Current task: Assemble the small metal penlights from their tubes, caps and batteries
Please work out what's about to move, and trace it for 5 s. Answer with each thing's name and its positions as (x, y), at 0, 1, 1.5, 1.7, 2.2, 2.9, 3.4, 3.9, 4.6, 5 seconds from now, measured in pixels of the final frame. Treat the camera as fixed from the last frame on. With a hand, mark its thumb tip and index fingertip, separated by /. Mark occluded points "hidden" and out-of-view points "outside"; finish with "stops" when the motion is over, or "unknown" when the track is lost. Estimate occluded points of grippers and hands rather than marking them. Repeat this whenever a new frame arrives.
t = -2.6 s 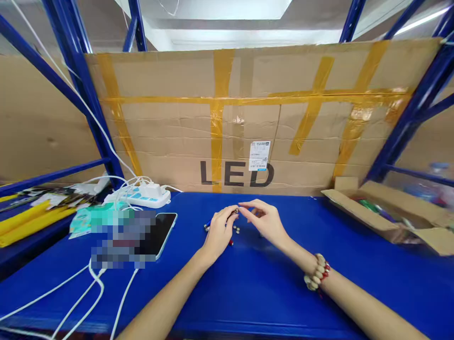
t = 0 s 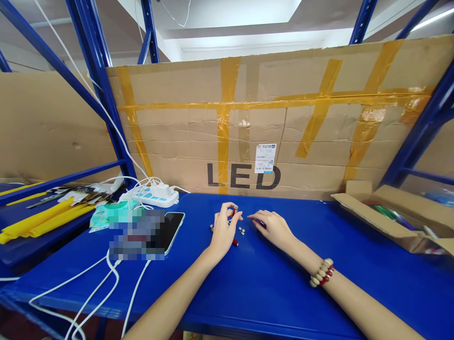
red metal penlight tube: (231, 213) (232, 214) (240, 219) (242, 223) (245, 222) (248, 227) (247, 227) (243, 219) (241, 215) (241, 215)
red penlight head: (260, 224) (262, 219) hidden hidden hidden hidden hidden hidden (269, 222) (270, 222)
left hand: (241, 212)/(239, 209) (238, 211)/(241, 216) (246, 217)/(250, 222) (250, 220)/(253, 226) (250, 221)/(254, 227) (249, 229)/(256, 229) (248, 228)/(256, 222) (245, 220)/(251, 220) (244, 215)/(247, 216) (245, 215)/(248, 216)
right hand: (255, 220)/(248, 219) (257, 219)/(250, 219) (252, 217)/(249, 212) (253, 214)/(250, 209) (251, 217)/(249, 217) (249, 228)/(254, 229) (251, 228)/(253, 230) (251, 217)/(251, 223) (253, 218)/(246, 211) (254, 216)/(247, 211)

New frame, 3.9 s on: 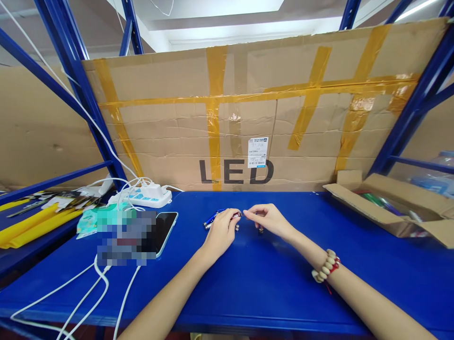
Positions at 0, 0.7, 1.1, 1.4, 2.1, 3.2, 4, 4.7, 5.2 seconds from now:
red metal penlight tube: (236, 215) (234, 211) (233, 211) (227, 211) (223, 213) (225, 214) (231, 218) stops
red penlight head: hidden (262, 217) (262, 217) (263, 214) (256, 219) (250, 218) (245, 223) (241, 214) (244, 209)
left hand: (238, 216)/(244, 217) (236, 212)/(240, 212) (237, 212)/(241, 212) (233, 208)/(238, 208) (235, 211)/(229, 214) (235, 213)/(231, 220) (238, 216)/(233, 225) (232, 210)/(236, 213) (240, 215)/(240, 213)
right hand: (243, 213)/(244, 219) (246, 214)/(239, 207) (247, 212)/(239, 207) (253, 207)/(246, 205) (259, 220)/(260, 222) (242, 221)/(236, 212) (240, 223)/(238, 227) (244, 217)/(237, 214) (246, 213)/(239, 205)

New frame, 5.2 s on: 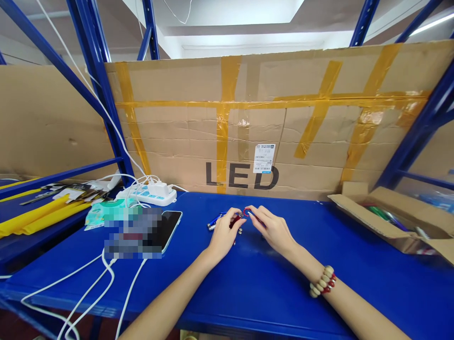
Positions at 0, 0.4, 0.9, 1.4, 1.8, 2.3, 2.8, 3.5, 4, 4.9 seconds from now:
red penlight head: (249, 212) (252, 214) (248, 214) (244, 215) (242, 221) (242, 220) (234, 221) stops
left hand: (245, 218)/(246, 216) (248, 222)/(249, 221) (247, 220)/(249, 219) (239, 218)/(240, 217) (232, 219)/(235, 220) (227, 224)/(227, 224) (220, 220)/(218, 213) (225, 222)/(225, 215) (230, 223)/(234, 218) (230, 222)/(234, 220)
right hand: (252, 216)/(244, 208) (253, 216)/(245, 209) (251, 217)/(243, 209) (249, 220)/(241, 212) (248, 222)/(243, 221) (250, 222)/(242, 221) (252, 222)/(245, 222) (256, 222)/(250, 219) (258, 219)/(254, 215) (262, 216)/(259, 214)

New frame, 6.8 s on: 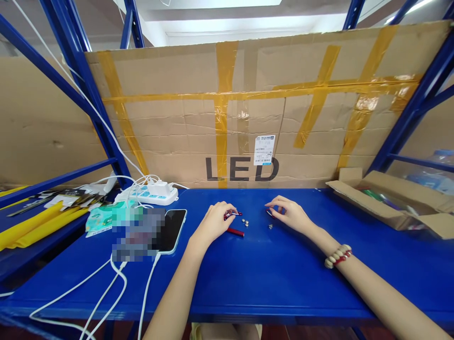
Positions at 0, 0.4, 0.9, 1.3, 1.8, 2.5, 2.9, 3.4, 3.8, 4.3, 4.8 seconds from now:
red metal penlight tube: (236, 232) (236, 235) (222, 208) (235, 208) (224, 203) (220, 200) (233, 212) (239, 214) (230, 211) (227, 204) (236, 209)
left hand: (235, 214)/(239, 214) (243, 238)/(241, 230) (228, 199)/(229, 203) (237, 200)/(237, 202) (231, 204)/(232, 197) (229, 198)/(225, 200) (239, 213)/(235, 216) (245, 215)/(241, 220) (236, 208)/(236, 218) (231, 205)/(233, 200) (237, 210)/(242, 207)
right hand: (271, 209)/(265, 209) (267, 210)/(266, 212) (242, 218)/(245, 220) (243, 220)/(244, 221) (242, 222)/(242, 222) (241, 221)/(241, 223) (244, 221)/(241, 222) (245, 220)/(243, 223) (242, 219)/(240, 223) (241, 216)/(238, 218) (244, 206)/(240, 206)

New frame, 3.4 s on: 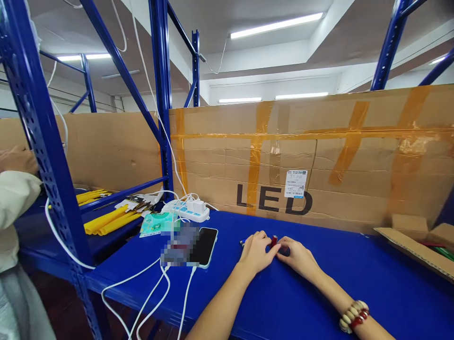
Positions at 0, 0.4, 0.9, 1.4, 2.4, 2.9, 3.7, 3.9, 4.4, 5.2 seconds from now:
red metal penlight tube: (274, 242) (265, 237) (260, 230) (270, 236) (263, 231) (271, 240) (270, 236) (269, 238) stops
silver button battery: (281, 255) (281, 255) (281, 255) (281, 255) (277, 253) (276, 252) (275, 236) (274, 238) hidden hidden
left hand: (278, 245)/(274, 250) (269, 236)/(268, 247) (263, 232)/(265, 227) (270, 238)/(275, 236) (269, 234)/(265, 226) (276, 246)/(276, 241) (270, 239)/(274, 237) (269, 241)/(274, 238) (267, 240)/(268, 239) (271, 238)/(268, 234)
right hand: (277, 251)/(274, 254) (274, 250)/(271, 253) (274, 246)/(270, 248) (278, 235)/(273, 235) (278, 252)/(276, 253) (277, 252)/(277, 253) (278, 239)/(274, 238) (277, 241)/(272, 239) (279, 251)/(280, 250) (279, 254)/(280, 255)

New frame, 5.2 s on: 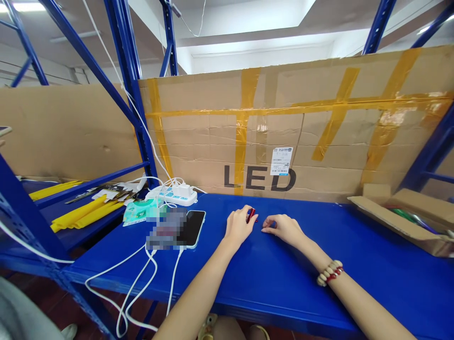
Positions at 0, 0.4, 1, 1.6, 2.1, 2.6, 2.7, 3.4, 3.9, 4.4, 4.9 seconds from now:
red metal penlight tube: (250, 214) (250, 211) (252, 218) (254, 218) (254, 219) (250, 215) (250, 212) (252, 214) (262, 215) (266, 220) (265, 221)
small silver end cap: hidden hidden hidden hidden (287, 235) (287, 235) (287, 235) (282, 232) (269, 214) (271, 218) (270, 220)
silver button battery: (262, 230) (266, 214) (264, 210) (260, 215) hidden hidden hidden hidden hidden hidden hidden
left hand: (256, 215)/(253, 212) (253, 211)/(254, 212) (258, 218)/(257, 219) (258, 219)/(259, 218) (258, 220)/(257, 219) (257, 218)/(255, 217) (255, 215)/(255, 216) (254, 213)/(257, 212) (262, 217)/(268, 217) (265, 221)/(272, 221) (264, 222)/(270, 222)
right hand: (263, 229)/(264, 230) (266, 214)/(265, 215) (264, 211)/(264, 211) (261, 215)/(261, 217) (270, 208)/(270, 210) (281, 221)/(288, 227) (280, 228)/(285, 229) (280, 232)/(284, 235) (271, 213)/(271, 215) (271, 219)/(272, 220) (269, 220)/(272, 223)

